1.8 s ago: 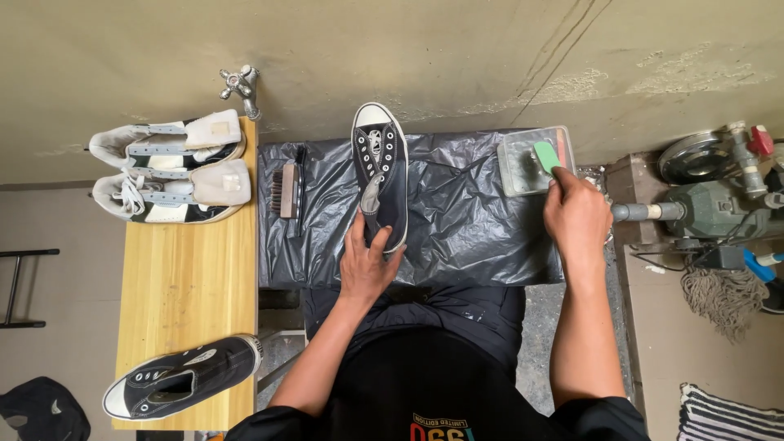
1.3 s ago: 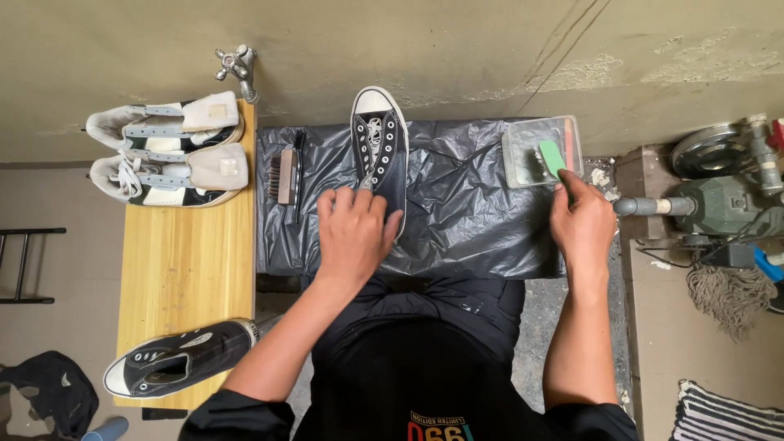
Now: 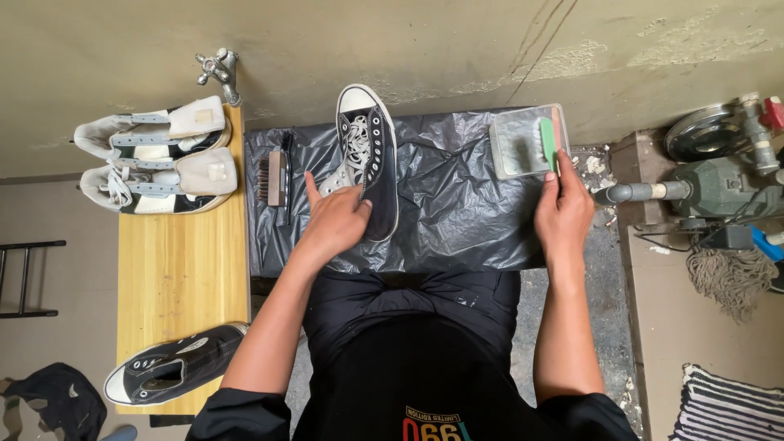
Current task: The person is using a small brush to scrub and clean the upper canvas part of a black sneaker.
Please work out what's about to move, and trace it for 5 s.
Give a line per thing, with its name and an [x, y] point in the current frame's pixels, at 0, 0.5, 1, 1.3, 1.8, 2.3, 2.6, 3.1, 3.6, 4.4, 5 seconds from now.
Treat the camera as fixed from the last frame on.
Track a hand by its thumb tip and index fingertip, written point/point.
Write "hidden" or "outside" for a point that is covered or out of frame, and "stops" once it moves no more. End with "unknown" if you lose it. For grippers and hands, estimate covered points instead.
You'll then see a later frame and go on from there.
green scrub brush with white bristles: [548, 146] [390, 127] [397, 205] [401, 220] [393, 165] [412, 194] [392, 127] [396, 228] [389, 115] [408, 174] [389, 210]
left hand: [368, 202]/[367, 193] [380, 198]/[373, 187] [361, 201]/[365, 197] [362, 203]/[362, 195] [360, 204]/[364, 193] [361, 209]/[368, 202] [362, 207]/[369, 202] [358, 208]/[368, 205] [363, 212]/[370, 204] [357, 215]/[364, 205] [354, 188]/[357, 198]
right hand: [553, 176]/[559, 150] [402, 157]/[392, 134] [409, 242]/[398, 215] [418, 251]/[409, 228] [404, 203]/[395, 175] [426, 231]/[414, 203] [402, 163]/[393, 133] [410, 268]/[397, 233] [399, 146]/[389, 118] [423, 201]/[413, 171] [403, 242]/[390, 215]

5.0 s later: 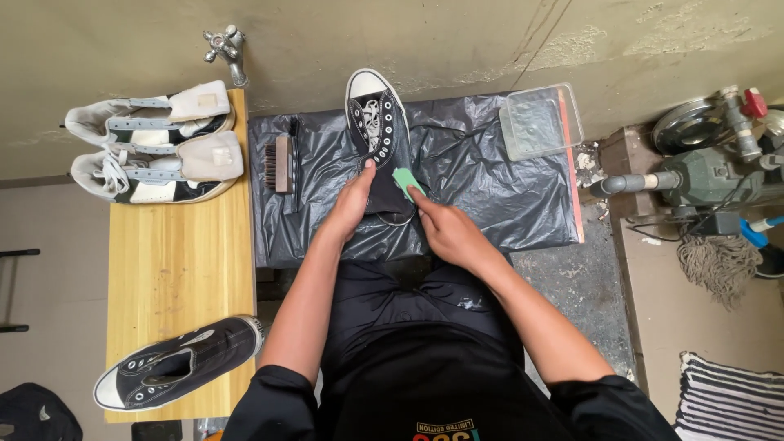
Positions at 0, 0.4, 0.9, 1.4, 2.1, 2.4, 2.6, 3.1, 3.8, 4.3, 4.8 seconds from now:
green scrub brush with white bristles: [408, 185] [428, 157] [391, 124] [403, 214] [396, 168] [408, 202] [412, 100] [407, 181] [391, 106] [404, 188] [387, 128]
left hand: [375, 158]/[373, 176] [379, 158]/[375, 170] [379, 157]/[377, 166] [371, 161]/[372, 172] [385, 180]/[382, 181] [380, 184]/[377, 184] [381, 184]/[377, 183] [380, 184]/[378, 181] [377, 188]/[380, 185] stops
right hand: [423, 216]/[408, 191] [446, 184]/[431, 155] [406, 161]/[387, 133] [428, 237]/[402, 213] [417, 200]/[396, 173] [439, 222]/[413, 202] [427, 130]/[414, 103] [431, 218]/[407, 192] [410, 145]/[392, 120] [436, 210]/[410, 193] [411, 162]/[388, 141]

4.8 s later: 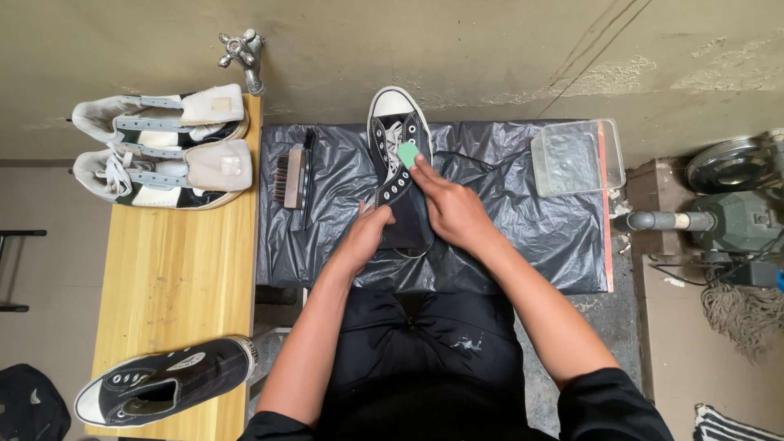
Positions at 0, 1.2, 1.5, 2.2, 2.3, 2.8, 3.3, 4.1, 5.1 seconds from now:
green scrub brush with white bristles: [410, 157] [433, 138] [451, 147] [434, 141] [433, 140] [440, 143] [440, 136] [444, 99] [458, 176]
bundled white shoelace: [393, 142] [393, 142] [400, 139] [399, 143] [399, 143] [377, 86] [343, 160] [338, 166] [338, 166]
left hand: [394, 218]/[400, 214] [413, 157]/[401, 107] [385, 138]/[391, 129] [393, 152]/[387, 140] [393, 143]/[389, 133] [371, 87]/[369, 80] [338, 168]/[327, 160] [446, 129]/[409, 102] [427, 112]/[398, 108]
right hand: [432, 196]/[409, 170] [450, 166]/[438, 141] [469, 171]/[454, 147] [410, 178]/[433, 136] [407, 180]/[432, 136] [415, 178]/[442, 135] [444, 164]/[444, 136] [452, 125]/[448, 96] [441, 225]/[466, 161]

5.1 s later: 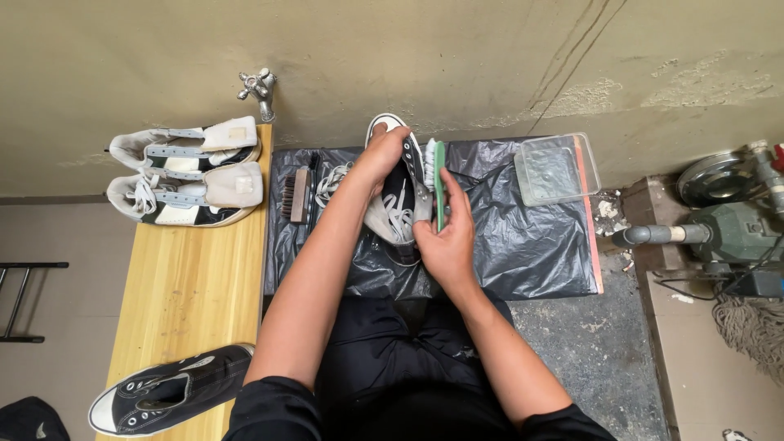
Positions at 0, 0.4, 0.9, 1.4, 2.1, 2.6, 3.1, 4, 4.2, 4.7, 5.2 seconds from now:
green scrub brush with white bristles: [437, 179] [437, 177] [445, 173] [448, 175] [445, 172] [446, 172] [446, 171] [476, 136] [452, 137] [415, 130] [403, 204]
black high-top sneaker with white toe cap: [398, 190] [395, 188] [398, 182] [396, 184] [392, 182] [390, 183] [392, 180] [399, 174] [406, 171] [399, 183] [396, 179]
bundled grey shoelace: [399, 214] [399, 214] [402, 216] [400, 223] [262, 169] [263, 210] [280, 220] [274, 220] stops
left hand: [409, 127]/[386, 127] [417, 141]/[413, 148] [406, 217]/[410, 187] [401, 202]/[402, 204] [254, 171]/[247, 159] [252, 211]/[247, 205] [277, 230]/[267, 208] [451, 126]/[411, 118] [431, 127]/[405, 139] [389, 133]/[405, 144] [357, 147]/[404, 144]
right hand: [425, 224]/[443, 165] [417, 221]/[450, 162] [424, 220]/[459, 162] [428, 224]/[460, 168] [428, 225]/[457, 167] [428, 225]/[458, 165] [429, 224]/[458, 165] [480, 159]/[481, 136] [458, 157]/[458, 136] [419, 155]/[416, 131] [417, 232]/[407, 206]

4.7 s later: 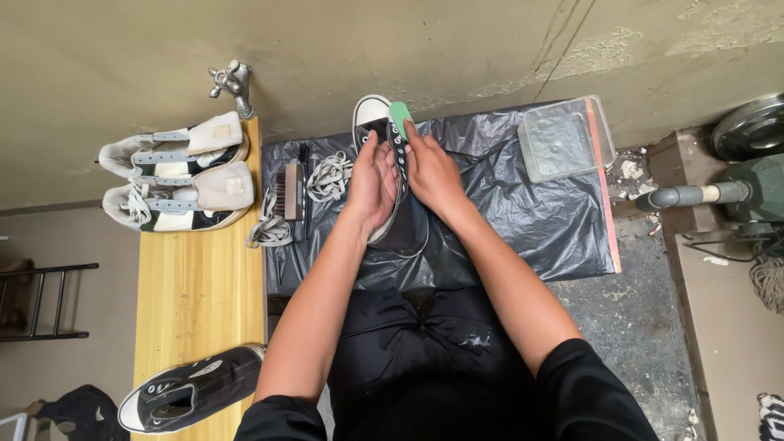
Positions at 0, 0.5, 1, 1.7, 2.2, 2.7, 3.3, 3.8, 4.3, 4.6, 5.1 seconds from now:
green scrub brush with white bristles: [402, 120] [392, 205] [402, 126] [394, 214] [392, 155] [389, 205] [399, 183] [411, 135] [388, 200] [380, 222] [398, 158]
left hand: [373, 126]/[395, 134] [340, 145]/[393, 134] [335, 148]/[394, 134] [330, 154]/[394, 135] stops
right hand: [409, 147]/[404, 120] [408, 234]/[397, 206] [416, 152]/[407, 125] [418, 229]/[399, 210] [413, 185]/[398, 159] [410, 223]/[392, 202] [418, 209]/[400, 187] [428, 159]/[411, 131] [407, 226]/[386, 205] [402, 230]/[375, 217] [416, 185]/[397, 161]

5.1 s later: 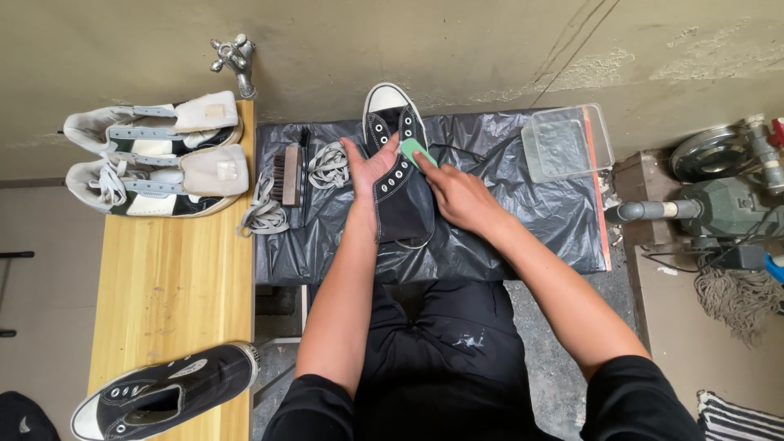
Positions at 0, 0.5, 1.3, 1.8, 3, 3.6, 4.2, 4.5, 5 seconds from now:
green scrub brush with white bristles: [416, 154] [419, 162] [408, 222] [416, 135] [402, 184] [410, 109] [408, 220] [423, 104] [419, 182]
right hand: [432, 182]/[415, 157] [439, 185]/[421, 160] [433, 245]/[407, 224] [428, 162]/[412, 139] [423, 208]/[404, 188] [429, 138]/[411, 109] [436, 238]/[407, 218] [440, 133]/[422, 105] [445, 214]/[419, 188]

